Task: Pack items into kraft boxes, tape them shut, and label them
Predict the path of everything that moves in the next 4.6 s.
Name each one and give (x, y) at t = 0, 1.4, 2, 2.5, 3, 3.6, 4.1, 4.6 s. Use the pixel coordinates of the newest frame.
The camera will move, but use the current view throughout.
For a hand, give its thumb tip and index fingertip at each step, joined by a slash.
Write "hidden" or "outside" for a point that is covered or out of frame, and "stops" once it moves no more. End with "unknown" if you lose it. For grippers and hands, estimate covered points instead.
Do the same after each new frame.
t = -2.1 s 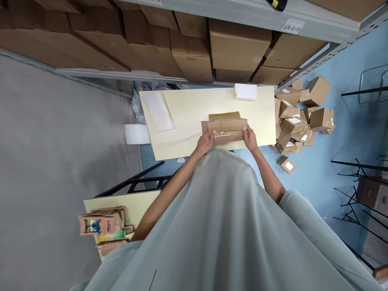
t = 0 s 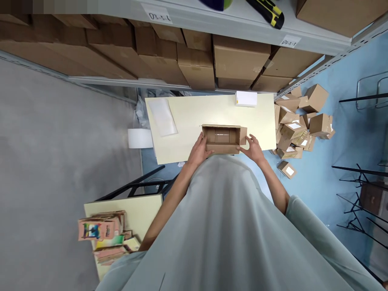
small kraft cardboard box: (222, 138) (223, 128) (223, 128) (223, 128) (223, 128) (223, 128) (223, 128) (214, 128)
white foam pouch: (163, 117) (163, 117) (156, 119) (157, 129) (199, 135) (216, 129) (222, 135) (204, 123)
left hand: (213, 151)/(208, 134) (149, 127)/(144, 122) unknown
right hand: (237, 146)/(243, 138) (158, 123)/(164, 116) (153, 118)/(155, 122) (148, 131)/(157, 132) (203, 134)/(211, 134) (230, 131)/(228, 131) (233, 134)/(227, 133) (220, 123)/(213, 122)

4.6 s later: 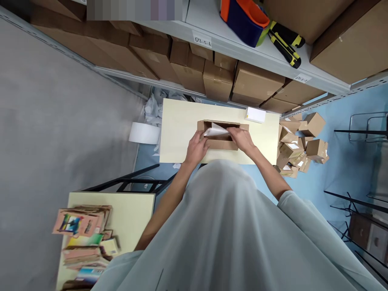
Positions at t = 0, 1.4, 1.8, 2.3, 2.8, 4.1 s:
left hand: (210, 146)/(210, 140) (204, 144)/(203, 135) (199, 137)/(190, 131) (209, 148)/(211, 136) (208, 133)/(209, 121) (207, 143)/(210, 135)
right hand: (231, 133)/(225, 132) (242, 134)/(241, 129) (248, 136)/(247, 134) (238, 150)/(234, 143) (237, 133)/(236, 123) (244, 106)/(244, 97)

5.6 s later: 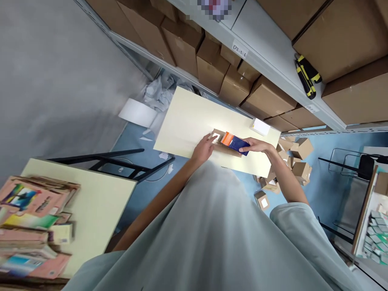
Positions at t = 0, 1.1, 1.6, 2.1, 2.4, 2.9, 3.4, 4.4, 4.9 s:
small kraft cardboard box: (223, 143) (226, 143) (226, 143) (226, 143) (226, 143) (226, 143) (227, 145) (230, 145) (231, 146)
orange and blue tape dispenser: (235, 143) (238, 147) (239, 148) (244, 150) (244, 148) (243, 149) (245, 151) (266, 154) (261, 153)
left hand: (213, 145)/(217, 137) (222, 141)/(224, 142) (212, 136)/(212, 138) (204, 134)/(205, 136) (209, 134)/(209, 137) (210, 136)/(211, 138) (217, 140)/(209, 128) (230, 152)/(225, 132) (233, 155)/(226, 132)
right hand: (239, 154)/(238, 151) (243, 158)/(241, 153) (246, 160)/(245, 157) (247, 162)/(249, 159) (245, 159)/(250, 158) (242, 159)/(248, 158) (243, 160)/(249, 159) (269, 163)/(268, 162) (257, 160)/(260, 159)

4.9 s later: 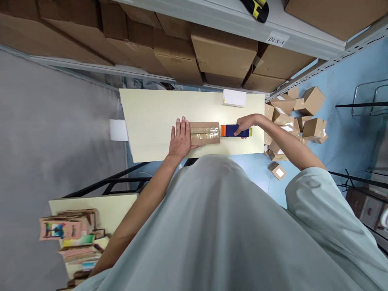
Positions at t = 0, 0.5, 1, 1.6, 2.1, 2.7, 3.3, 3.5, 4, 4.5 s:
small kraft cardboard box: (201, 133) (201, 134) (202, 135) (202, 136) (196, 134) (199, 133) (209, 128) (206, 127) stops
orange and blue tape dispenser: (236, 131) (233, 132) (201, 67) outside outside stops
left hand: (206, 143)/(189, 120) (205, 142)/(189, 122) (203, 145)/(190, 123) (200, 145)/(191, 125) (182, 140)/(173, 123) (191, 132)/(186, 128) (198, 136)/(191, 128) (197, 133)/(186, 120) (231, 108)/(228, 91) (231, 105)/(228, 94)
right hand: (231, 142)/(239, 138) (229, 144)/(230, 139) (202, 84)/(211, 78) outside (204, 104)/(209, 91) (208, 133)/(217, 128) (223, 140)/(227, 139) (228, 136)/(231, 132) (234, 107)/(236, 93) (234, 108)/(236, 95)

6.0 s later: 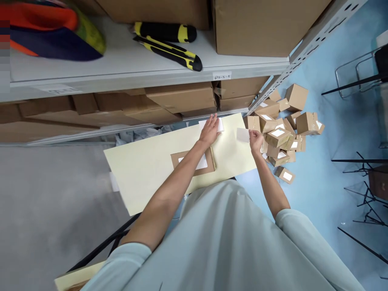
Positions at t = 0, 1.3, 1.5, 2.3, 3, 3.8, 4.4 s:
white adhesive label: hidden (87, 255) (79, 260) (106, 239) (84, 246) outside outside
translucent label backing paper: hidden hidden hidden (183, 174) (168, 168) (154, 179) (136, 183)
left hand: (225, 131)/(222, 121) (119, 226)/(134, 215) (117, 227)/(131, 216) (134, 219)/(144, 211) (126, 213)/(131, 210) (62, 227)/(97, 194) (65, 219)/(86, 203)

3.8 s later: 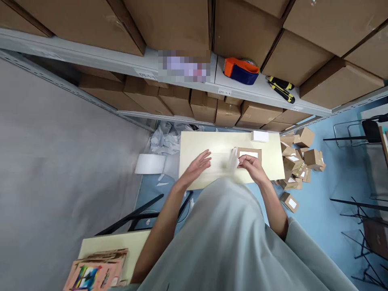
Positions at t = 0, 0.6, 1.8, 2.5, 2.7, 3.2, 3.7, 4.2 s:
white adhesive label: (233, 160) (218, 162) (263, 154) (270, 160) (269, 161) (264, 164) (258, 160) (248, 155)
translucent label backing paper: (216, 161) (199, 161) (162, 156) stops
left hand: (208, 160)/(209, 152) (196, 159)/(193, 158) (259, 161)/(257, 162) (270, 160)/(262, 162) (270, 161)/(262, 162) (266, 162)/(258, 163) (256, 162)/(252, 167) (246, 159)/(246, 164)
right hand: (240, 159)/(240, 163) (231, 162)/(233, 166) (269, 155)/(271, 157) (276, 158)/(274, 161) (276, 159)/(274, 162) (269, 169)/(268, 171) (261, 154)/(261, 157) (248, 149)/(247, 151)

